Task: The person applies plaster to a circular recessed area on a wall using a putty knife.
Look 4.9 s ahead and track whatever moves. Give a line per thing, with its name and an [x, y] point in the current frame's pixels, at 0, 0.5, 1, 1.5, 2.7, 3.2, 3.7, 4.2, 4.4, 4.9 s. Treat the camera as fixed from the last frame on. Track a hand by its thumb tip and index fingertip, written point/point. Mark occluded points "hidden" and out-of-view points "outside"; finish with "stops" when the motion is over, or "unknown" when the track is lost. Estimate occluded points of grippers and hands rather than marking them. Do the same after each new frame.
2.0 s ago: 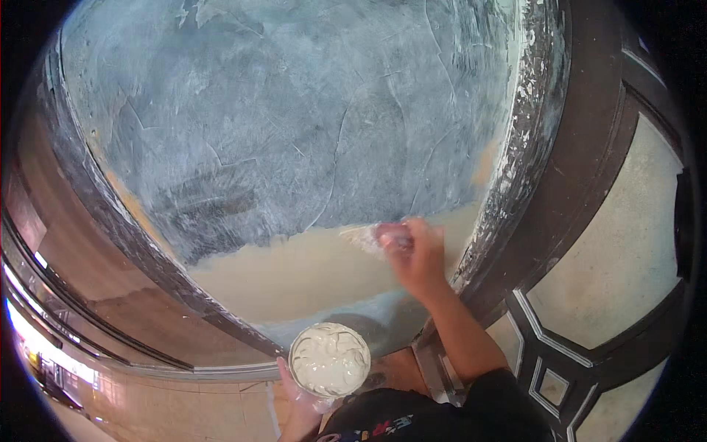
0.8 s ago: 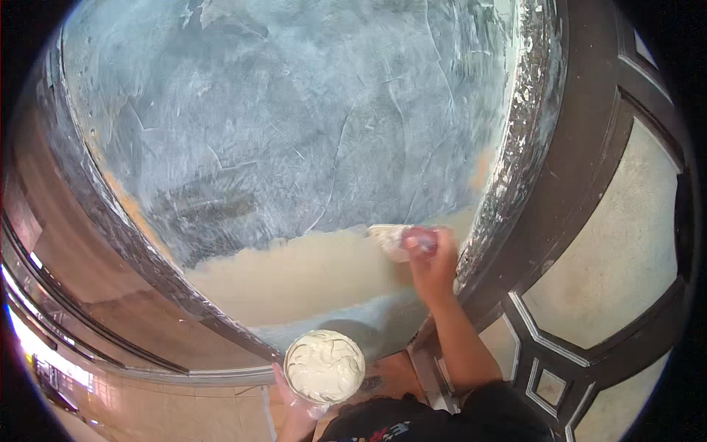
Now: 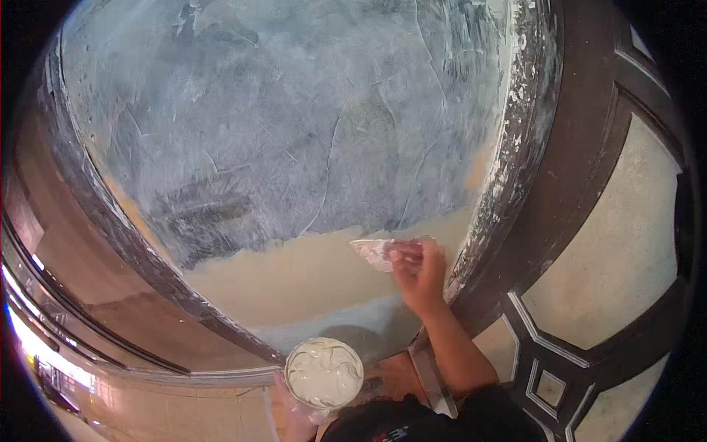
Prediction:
round tub of plaster: [325, 373] [324, 376] [325, 375] [325, 373] [327, 370] [332, 375] [331, 373] [314, 361] [313, 363] [309, 370]
red-handled putty knife: [387, 253] [396, 247] [398, 245] [394, 246] [403, 248] [379, 256] [417, 214] [367, 336] [346, 360] [336, 340]
left hand: [273, 372]/[307, 352] [273, 377]/[305, 355] [275, 375]/[307, 355] [275, 375]/[306, 355] [275, 370]/[311, 351] [279, 375]/[314, 355] [277, 376]/[310, 351] [259, 365]/[296, 336] [254, 364]/[297, 337] [253, 365]/[296, 342]
right hand: [392, 254]/[407, 245] [400, 246]/[410, 242] [403, 245]/[416, 238] [400, 248]/[413, 240] [410, 249]/[423, 239] [397, 245]/[401, 231] [426, 219]/[435, 206] [362, 331]/[355, 299] [337, 354]/[328, 324] [330, 339]/[325, 313]

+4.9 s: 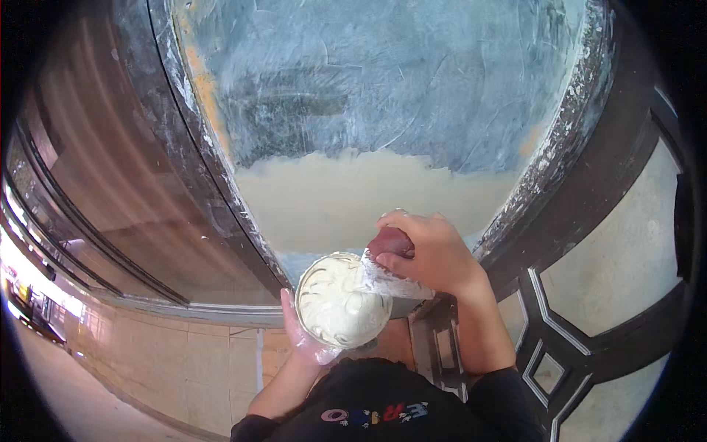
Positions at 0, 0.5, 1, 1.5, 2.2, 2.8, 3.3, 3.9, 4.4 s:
round tub of plaster: [342, 301] [331, 298] [354, 307] [369, 310] [348, 300] [347, 299] [347, 298] [350, 299] [345, 303]
red-handled putty knife: [390, 264] [409, 269] [455, 190] [440, 194] [458, 166] [415, 197] [427, 175] [441, 189] [413, 196]
left hand: [283, 288]/[334, 269] [272, 287]/[315, 264] [302, 298]/[341, 282] [317, 310]/[351, 289] [297, 292]/[339, 277] unknown
right hand: [384, 262]/[384, 235] [420, 272]/[423, 256] [464, 193]/[475, 181] [451, 193]/[460, 182] [473, 169]/[486, 161] [427, 197]/[437, 188] [438, 182]/[450, 172] [449, 189]/[462, 182] [428, 195]/[436, 190]

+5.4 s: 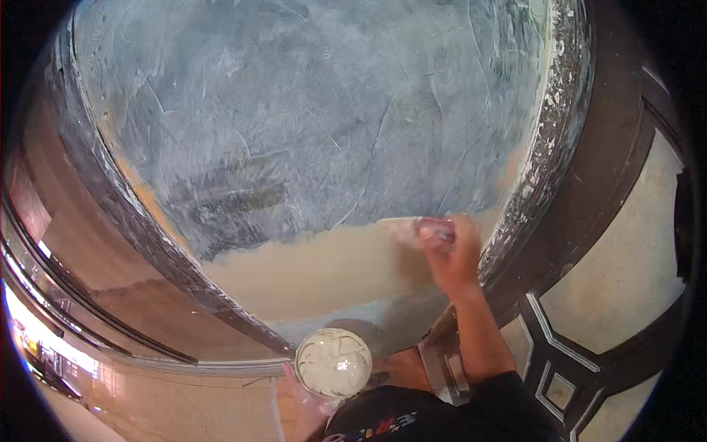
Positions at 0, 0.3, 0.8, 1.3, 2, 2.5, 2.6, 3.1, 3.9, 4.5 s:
round tub of plaster: [334, 364] [335, 364] [334, 365] [324, 372] [303, 374] [305, 375] [307, 376] [336, 375] hidden hidden
red-handled putty knife: [416, 231] [382, 276] [382, 280] [365, 273] [393, 220] [423, 226] [426, 238] [430, 301] [435, 357] [411, 370]
left hand: [282, 365]/[318, 343] [284, 364]/[318, 345] [284, 370]/[312, 348] [277, 374]/[308, 353] [253, 371]/[286, 355] [256, 369]/[294, 356] [257, 372]/[293, 356] [282, 379]/[317, 356] unknown
right hand: [416, 239]/[429, 232] [393, 275]/[407, 261] [390, 277]/[406, 263] [378, 271]/[390, 260] [396, 228]/[413, 220] [427, 235]/[436, 228] [433, 247]/[441, 238] [440, 303]/[442, 295] [441, 345]/[431, 325] [409, 357]/[401, 335]

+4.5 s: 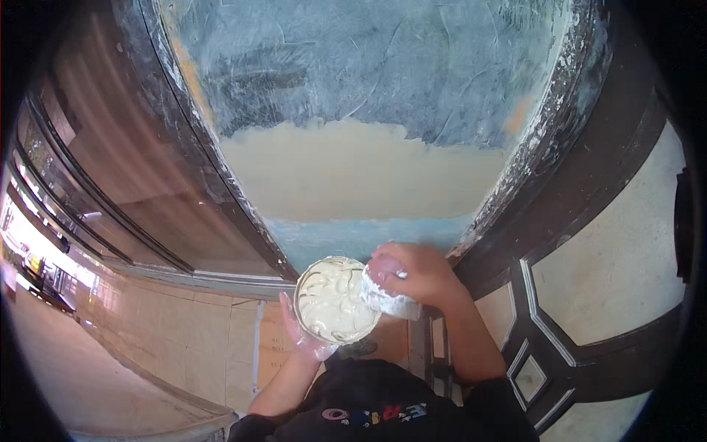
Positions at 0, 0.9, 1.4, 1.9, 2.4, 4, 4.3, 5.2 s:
round tub of plaster: hidden [311, 277] [316, 284] [320, 291] [327, 290] [327, 295] [326, 295] [319, 299]
red-handled putty knife: [388, 286] [380, 256] [434, 188] [423, 165] [446, 148] [458, 159] [454, 134] [447, 129]
right hand: [388, 271]/[386, 248] [390, 256]/[395, 234] [441, 186]/[452, 183] [440, 159]/[451, 156] [452, 154]/[464, 147] [468, 158]/[477, 157] [457, 143]/[468, 139] [452, 136]/[464, 132]

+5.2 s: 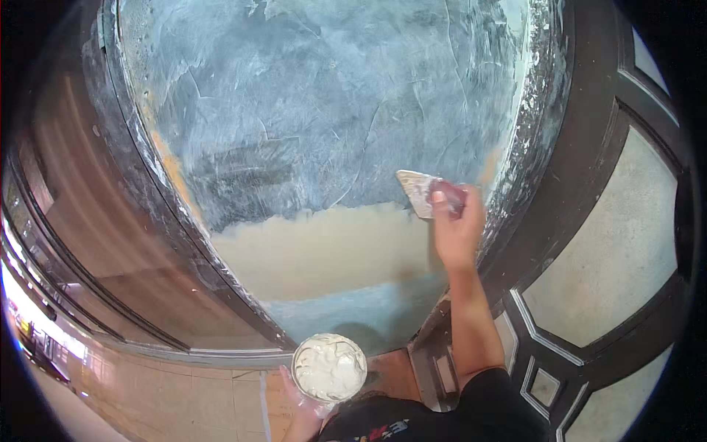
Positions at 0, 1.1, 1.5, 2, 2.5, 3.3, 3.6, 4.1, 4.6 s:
round tub of plaster: [329, 368] [310, 374] [293, 378] [282, 378] [292, 373] [327, 373] [332, 373] [350, 367] [356, 370]
red-handled putty knife: [429, 194] [385, 231] [377, 222] [347, 224] [407, 222] [386, 267] [442, 229] [408, 255] [390, 259]
left hand: [280, 366]/[313, 349] [260, 370]/[294, 352] [246, 373]/[280, 356] [238, 370]/[274, 356] [247, 365]/[281, 353] [278, 366]/[314, 352] [284, 370]/[317, 353] [300, 366]/[335, 348] [306, 373]/[340, 350]
right hand: [434, 201]/[445, 194] [392, 235]/[402, 233] [386, 226]/[394, 223] [351, 234]/[357, 231] [406, 228]/[415, 225] [400, 260]/[408, 257] [454, 228]/[456, 225] [417, 254]/[425, 247] [398, 261]/[404, 252]

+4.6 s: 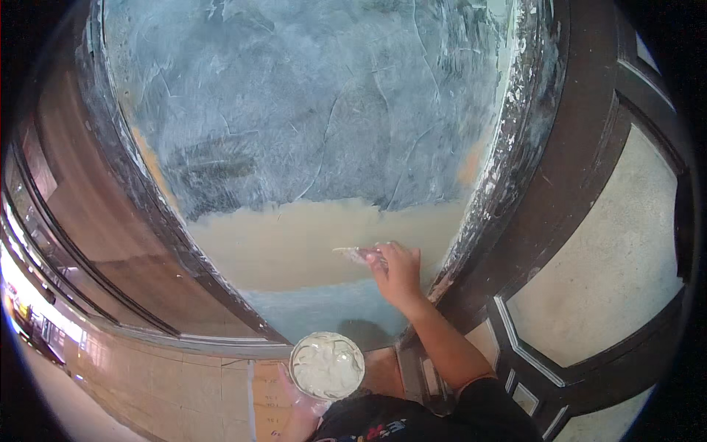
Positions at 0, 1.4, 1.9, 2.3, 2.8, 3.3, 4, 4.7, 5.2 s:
round tub of plaster: [327, 366] [264, 339] [271, 340] [283, 342] [292, 340] [312, 348] [310, 353] stops
red-handled putty knife: [362, 255] [269, 334] [271, 336] [290, 320] [353, 295] [390, 264] [377, 235] [366, 248] [393, 249]
left hand: [276, 364]/[313, 345] [216, 334]/[253, 314] [222, 333]/[259, 314] [230, 334]/[273, 317] [238, 333]/[278, 313] [261, 343]/[297, 325] [262, 350]/[298, 332] [260, 343]/[298, 331] [261, 340]/[296, 329]
right hand: [370, 258]/[378, 249] [264, 326]/[261, 308] [263, 329]/[263, 310] [286, 315]/[285, 298] [365, 297]/[367, 286] [402, 264]/[406, 261] [394, 240]/[399, 234] [376, 258]/[381, 252] [400, 260]/[395, 255]

